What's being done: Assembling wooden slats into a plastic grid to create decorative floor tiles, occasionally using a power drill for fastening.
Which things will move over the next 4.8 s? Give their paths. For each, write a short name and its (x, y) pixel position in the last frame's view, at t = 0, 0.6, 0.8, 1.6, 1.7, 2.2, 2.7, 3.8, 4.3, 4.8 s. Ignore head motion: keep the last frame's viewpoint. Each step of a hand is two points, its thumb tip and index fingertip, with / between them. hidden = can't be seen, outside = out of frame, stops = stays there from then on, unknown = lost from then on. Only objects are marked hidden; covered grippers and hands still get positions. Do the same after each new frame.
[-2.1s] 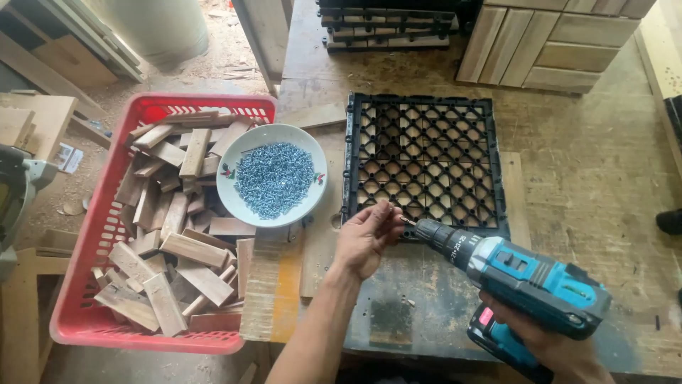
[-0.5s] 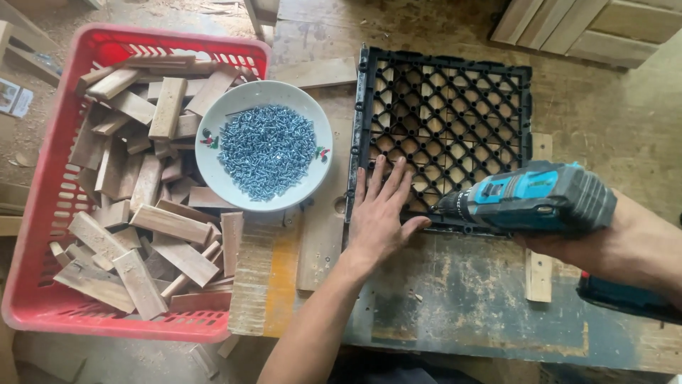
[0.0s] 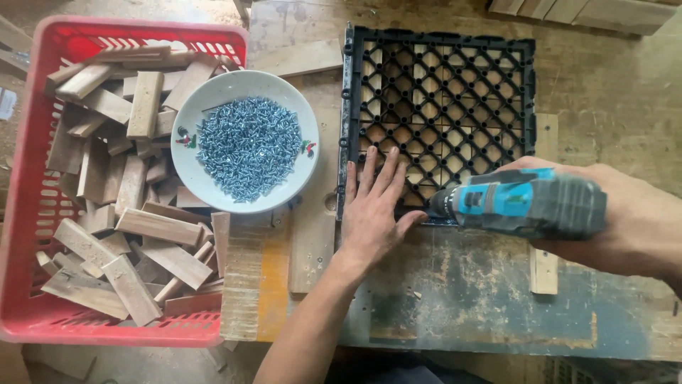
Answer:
blue and black cordless drill: (517, 203) (503, 190) (500, 190) (584, 287) (593, 289) (581, 287) (593, 292) (562, 195) (596, 238) (633, 313)
left hand: (428, 212)/(404, 158) (274, 168)/(259, 160) (267, 162)/(262, 164) (433, 211)/(433, 200) (432, 207)/(436, 202) (433, 198)/(437, 199) (438, 202)/(453, 214) (275, 154)/(265, 147) (333, 158)/(331, 152) (482, 203)/(484, 210)
right hand: (522, 232)/(499, 180) (518, 230)/(516, 216) (509, 243)/(513, 216) (541, 312)/(552, 289) (540, 308)/(547, 310) (532, 308)/(549, 284) (567, 306)/(603, 264) (556, 235)/(549, 204) (570, 277)/(592, 247) (582, 324)/(606, 296)

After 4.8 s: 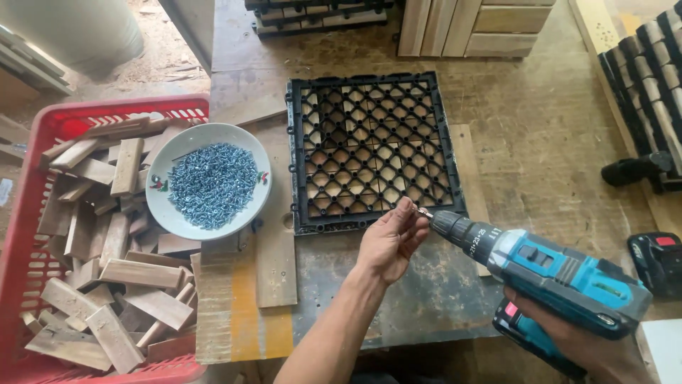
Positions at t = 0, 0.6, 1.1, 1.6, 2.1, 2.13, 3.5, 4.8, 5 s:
blue and black cordless drill: (547, 271) (553, 208) (513, 175) (490, 152) (502, 174) (508, 174) (527, 212) (475, 107) (490, 116)
small metal screw: (417, 208) (432, 186) (422, 188) hidden hidden hidden hidden hidden hidden
left hand: (408, 201)/(414, 207) (411, 185)/(417, 194) (408, 201)/(376, 158) (294, 176)/(277, 157) (224, 189)/(220, 190) (222, 188)/(217, 188) (403, 157)/(417, 171) (228, 181)/(225, 183) (224, 167)/(218, 168)
right hand: (510, 289)/(526, 263) (536, 248)/(555, 198) (500, 208)/(505, 178) (498, 180)/(481, 150) (503, 210)/(502, 180) (508, 213)/(509, 173) (503, 242)/(524, 214) (452, 133)/(469, 126) (470, 142)/(488, 119)

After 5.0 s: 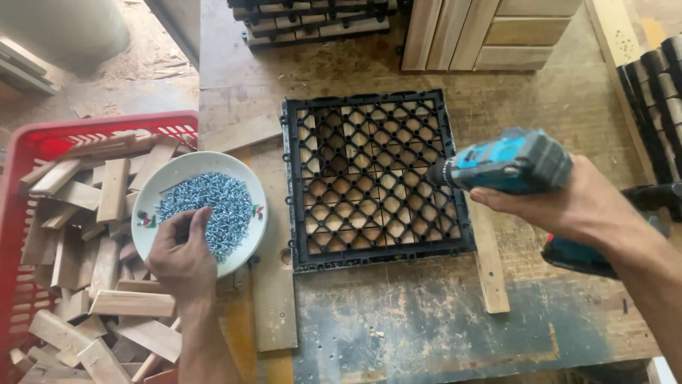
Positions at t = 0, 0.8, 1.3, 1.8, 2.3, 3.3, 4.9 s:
blue and black cordless drill: (505, 164) (525, 260) (539, 255) (519, 187) (486, 152) (461, 156) (512, 250)
small metal screw: hidden (392, 208) (399, 210) (399, 180) (394, 179) hidden hidden
left hand: (211, 210)/(204, 211) (383, 195)/(391, 203) (390, 199)/(396, 204) (311, 195)/(311, 183) (216, 219)/(193, 208) (275, 218)/(274, 213) (351, 223)/(369, 230)
right hand: (483, 197)/(501, 162) (493, 277)/(504, 291) (555, 302)/(510, 294) (487, 207)/(511, 230) (458, 182)/(485, 192) (439, 191)/(461, 168) (548, 256)/(514, 263)

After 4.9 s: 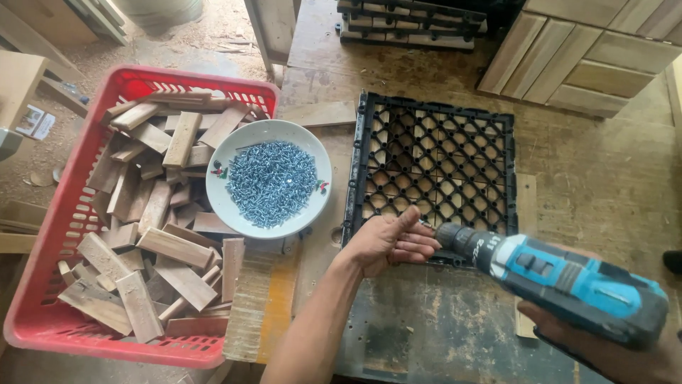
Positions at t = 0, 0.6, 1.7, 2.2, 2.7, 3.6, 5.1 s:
blue and black cordless drill: (559, 277) (517, 218) (484, 201) (502, 188) (582, 264) (557, 233) (534, 210)
left hand: (418, 213)/(426, 226) (425, 245)/(396, 190) (404, 223)/(384, 186) (287, 189)/(280, 186) (333, 187)/(332, 177) (419, 199)/(420, 207) (284, 189)/(277, 183)
right hand: (598, 289)/(558, 291) (485, 242)/(492, 214) (465, 236)/(473, 216) (481, 234)/(485, 206) (539, 280)/(557, 275) (526, 263)/(539, 238) (516, 240)/(527, 198)

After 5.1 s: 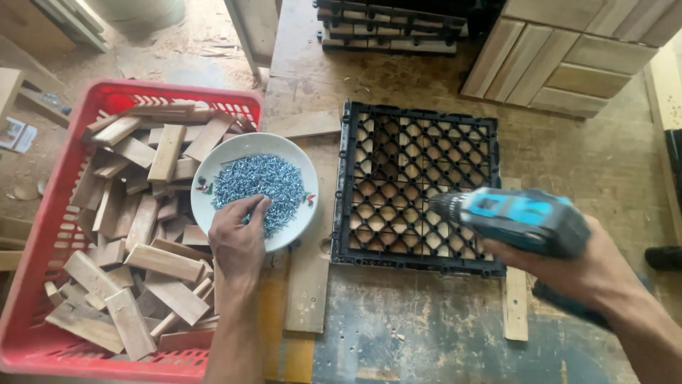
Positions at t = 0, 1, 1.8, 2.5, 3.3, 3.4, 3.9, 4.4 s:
blue and black cordless drill: (514, 219) (555, 297) (534, 143) (516, 165) (550, 286) (548, 285) (542, 288) (560, 141)
small metal screw: hidden hidden hidden hidden (422, 213) (423, 214) (426, 213) (454, 149)
left hand: (269, 203)/(262, 196) (436, 212)/(447, 212) (444, 215)/(438, 196) (280, 199)/(271, 193) (411, 210)/(414, 205) (416, 209)/(421, 210) (417, 201)/(424, 208) (440, 203)/(404, 157)
right hand: (496, 250)/(508, 206) (581, 251)/(557, 270) (506, 171)/(520, 168) (499, 194)/(505, 168) (511, 304)/(528, 279) (509, 302)/(528, 274) (540, 304)/(519, 286) (525, 167)/(542, 175)

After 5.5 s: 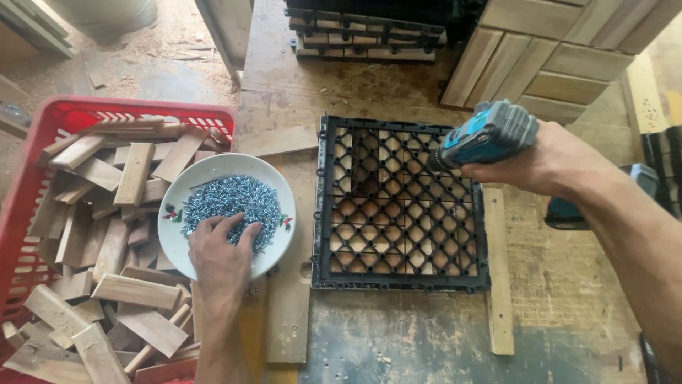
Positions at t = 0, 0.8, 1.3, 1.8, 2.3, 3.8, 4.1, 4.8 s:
blue and black cordless drill: (488, 137) (522, 270) (521, 287) (506, 180) (461, 130) (507, 284) (510, 286) (499, 215)
small metal screw: hidden (399, 211) (402, 219) (397, 177) hidden hidden hidden hidden
small metal screw: hidden hidden hidden hidden hidden (377, 229) (377, 227) (378, 190)
left hand: (261, 221)/(242, 210) (385, 201)/(392, 200) (396, 214)/(406, 215) (384, 203)/(381, 196) (387, 208)/(383, 199) (364, 222)/(377, 225) (362, 217)/(376, 224) (361, 185)/(391, 194)
right hand: (471, 172)/(475, 141) (487, 285)/(504, 283) (496, 315)/(503, 242) (475, 202)/(493, 213) (436, 167)/(471, 175) (491, 317)/(488, 293) (481, 316)/(496, 275) (465, 241)/(480, 216)

